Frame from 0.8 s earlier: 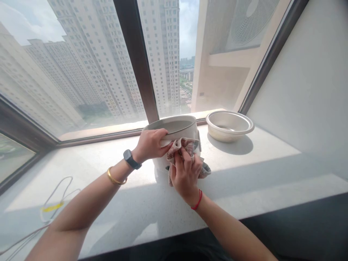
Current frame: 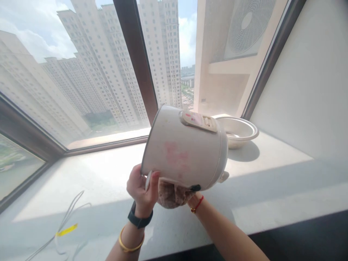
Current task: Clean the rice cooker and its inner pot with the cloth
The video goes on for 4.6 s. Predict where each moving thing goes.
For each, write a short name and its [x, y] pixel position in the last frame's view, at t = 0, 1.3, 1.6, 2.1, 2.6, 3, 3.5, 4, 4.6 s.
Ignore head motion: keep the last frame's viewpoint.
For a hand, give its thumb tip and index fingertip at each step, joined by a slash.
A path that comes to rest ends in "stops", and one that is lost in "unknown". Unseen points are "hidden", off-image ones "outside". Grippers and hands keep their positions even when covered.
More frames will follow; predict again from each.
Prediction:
white rice cooker body: [185, 149] [169, 147] [165, 142] [166, 142] [165, 150] stops
metal inner pot: [238, 131] [238, 131] [238, 131] [238, 131] [238, 131] [235, 133] [178, 108] [168, 134] [228, 114]
pink checkered cloth: hidden [206, 159] [198, 154] [199, 153] [221, 190] stops
left hand: [154, 169]/[150, 168] [146, 162]/[131, 132] [145, 147]/[146, 143] [144, 145]/[147, 142] [141, 160]/[136, 152] [141, 172]/[136, 163] [142, 160]/[138, 149] [137, 146]/[138, 141] [138, 136]/[137, 136]

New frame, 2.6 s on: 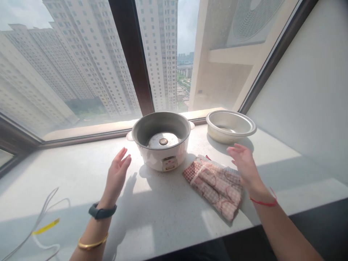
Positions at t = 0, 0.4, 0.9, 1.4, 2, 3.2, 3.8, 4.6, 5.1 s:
metal inner pot: [231, 127] [232, 128] [175, 98] [162, 127] [228, 107] stops
pink checkered cloth: [215, 186] [215, 186] [215, 186] [215, 186] [215, 186] [215, 186] [218, 184] [234, 153] [236, 154]
left hand: [130, 156]/[125, 147] [130, 170]/[125, 159] [132, 158]/[127, 144] [126, 142]/[127, 135] [127, 130]/[126, 129] [180, 111]/[182, 112] [155, 187]/[158, 182] [136, 176]/[138, 171] [148, 159]/[165, 154]
right hand: [229, 149]/[235, 145] [243, 131]/[249, 131] [209, 106]/[214, 104] [183, 125]/[187, 123] [197, 118]/[196, 119] [264, 110]/[270, 103] [223, 167]/[226, 167] [240, 154]/[234, 152] [159, 185]/[150, 172]

